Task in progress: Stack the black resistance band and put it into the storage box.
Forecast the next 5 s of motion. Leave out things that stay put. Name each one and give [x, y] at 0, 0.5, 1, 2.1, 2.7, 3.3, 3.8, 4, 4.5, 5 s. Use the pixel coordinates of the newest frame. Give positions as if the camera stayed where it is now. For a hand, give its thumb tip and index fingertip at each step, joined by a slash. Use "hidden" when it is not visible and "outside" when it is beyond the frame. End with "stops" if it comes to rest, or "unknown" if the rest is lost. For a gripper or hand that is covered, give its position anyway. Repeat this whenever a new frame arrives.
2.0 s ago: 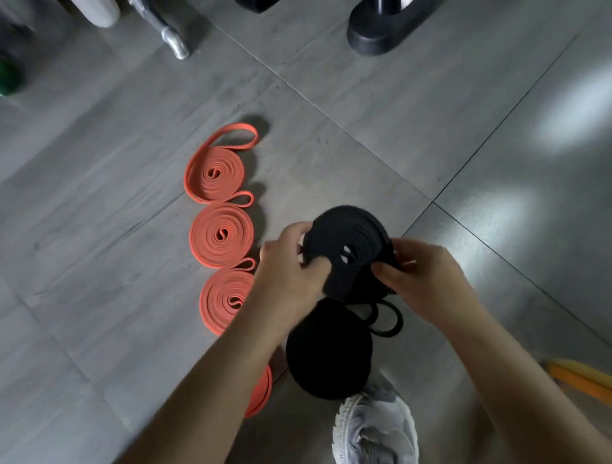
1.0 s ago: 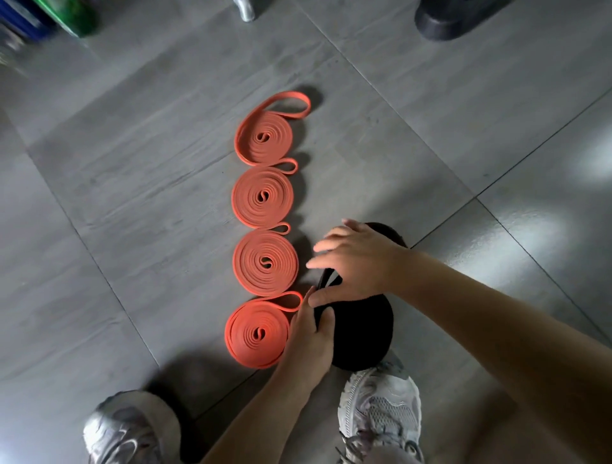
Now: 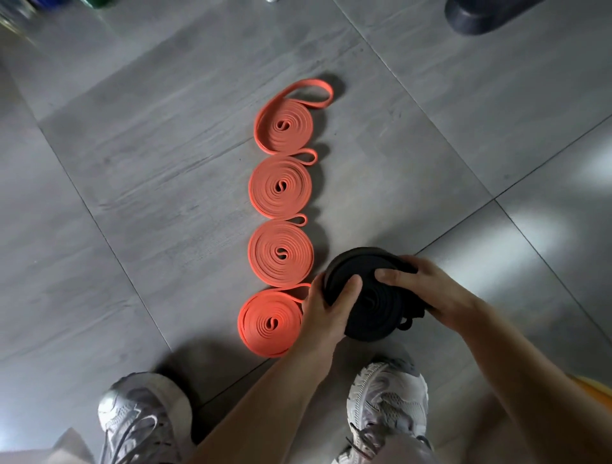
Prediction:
coiled black resistance band: [368, 298] hidden hidden hidden hidden hidden outside outside outside outside

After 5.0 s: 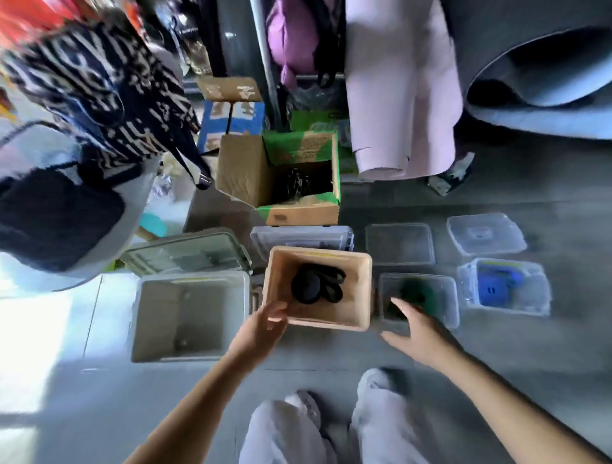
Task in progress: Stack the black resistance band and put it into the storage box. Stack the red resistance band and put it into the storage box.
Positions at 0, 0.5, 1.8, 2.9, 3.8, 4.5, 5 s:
left hand: [286, 320]/[289, 308] outside unknown
right hand: [380, 333]/[391, 294] outside unknown

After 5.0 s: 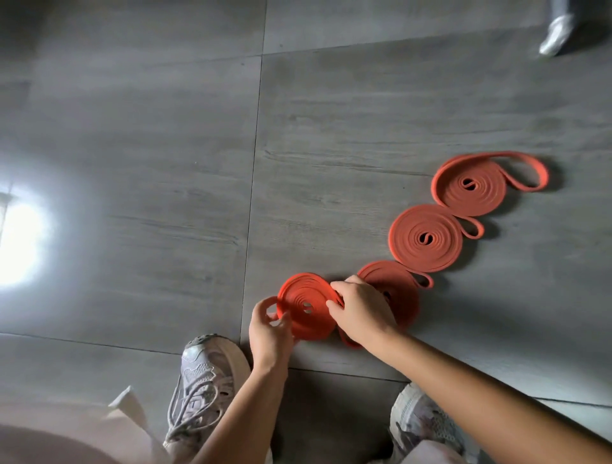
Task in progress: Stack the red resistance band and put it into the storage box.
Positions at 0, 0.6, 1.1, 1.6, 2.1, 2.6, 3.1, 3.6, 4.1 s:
coiled red resistance band: [308, 307] [385, 302] [383, 302] [384, 303] [406, 288] [426, 248] [445, 250] [472, 197] [475, 197]
coiled red resistance band: [426, 238] [426, 238] [425, 239] [428, 238] [428, 238] [428, 238] [460, 205] hidden hidden
left hand: [288, 311]/[283, 299] [361, 297]/[354, 278] [394, 235]/[388, 220] [380, 304]/[362, 270] [381, 294]/[378, 250] [425, 244]/[400, 225] [428, 246]/[405, 218] [459, 190]/[434, 177] [458, 190]/[442, 183]
right hand: [326, 295]/[332, 291] [409, 297]/[424, 279] [452, 235]/[480, 219] [402, 288]/[428, 278] [420, 284]/[445, 268] [441, 241]/[475, 225] [454, 242]/[491, 228] [484, 188]/[540, 160] [467, 190]/[467, 115]

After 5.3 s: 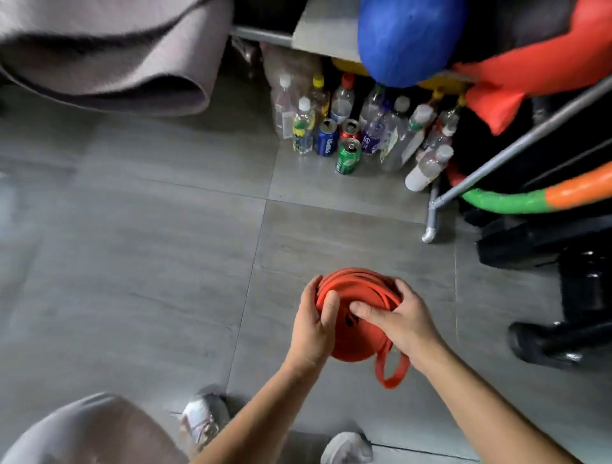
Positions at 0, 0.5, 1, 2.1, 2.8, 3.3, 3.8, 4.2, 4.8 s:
coiled red resistance band: [352, 320] hidden hidden hidden hidden outside outside outside outside

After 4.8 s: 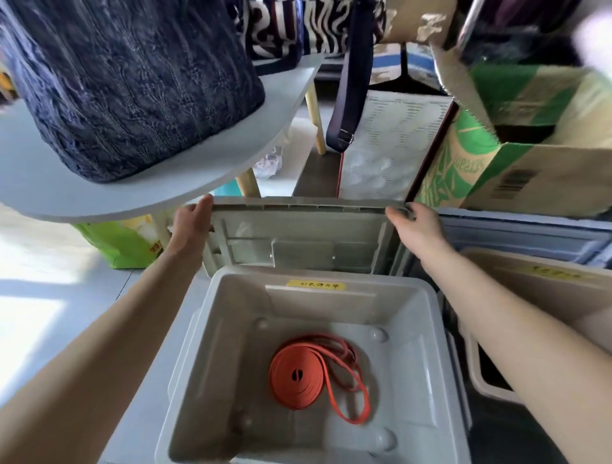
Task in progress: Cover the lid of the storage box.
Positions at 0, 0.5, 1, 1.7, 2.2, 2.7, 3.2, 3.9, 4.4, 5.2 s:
gray-green box lid with white handle: [298, 239] [328, 257] [331, 366] [299, 352] [287, 349] [273, 338] [276, 326] stops
blue-gray box lid with handle: [521, 239] [521, 239] [521, 239] [521, 239] [521, 239] [521, 239] [521, 239] [522, 243] [520, 239] [577, 334]
left hand: [206, 194]/[213, 213] [179, 239]/[181, 248] [189, 388]/[178, 382] [183, 371]/[170, 354] [177, 335]/[149, 362] [159, 325]/[142, 353] [454, 251]/[434, 203] [472, 233]/[453, 222] [465, 205]/[454, 220] [486, 335]/[475, 320]
right hand: [388, 202]/[401, 201] [466, 235]/[467, 234] [477, 450]/[466, 410] [416, 389]/[431, 337] [390, 364]/[415, 349] [387, 336]/[405, 348] [591, 254]/[597, 232] outside outside outside

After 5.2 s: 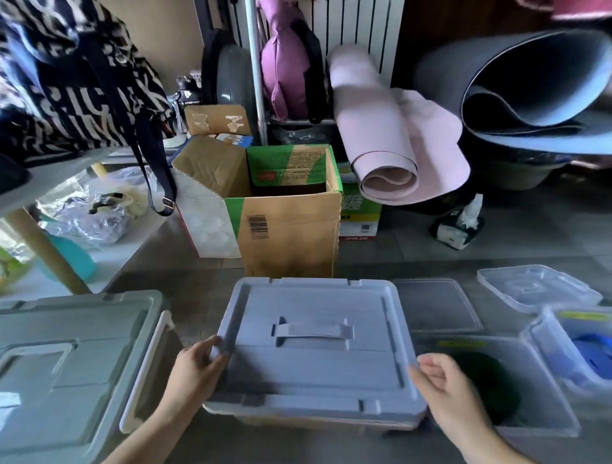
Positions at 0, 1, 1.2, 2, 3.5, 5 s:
blue-gray box lid with handle: [316, 342] [310, 352] [310, 350] [289, 349] stops
flat clear plastic lid: [432, 305] [432, 305] [432, 305] [432, 305] [436, 302] [480, 382]
left hand: [226, 354]/[225, 342] [227, 355]/[218, 361] [228, 352]/[217, 362] [381, 317]/[369, 283] [403, 314]/[411, 314] [424, 349]/[401, 332]
right hand: [404, 372]/[412, 365] [388, 358]/[409, 350] [388, 350]/[402, 332] [378, 338]/[388, 322] [473, 319]/[475, 312] [513, 364]/[523, 338]

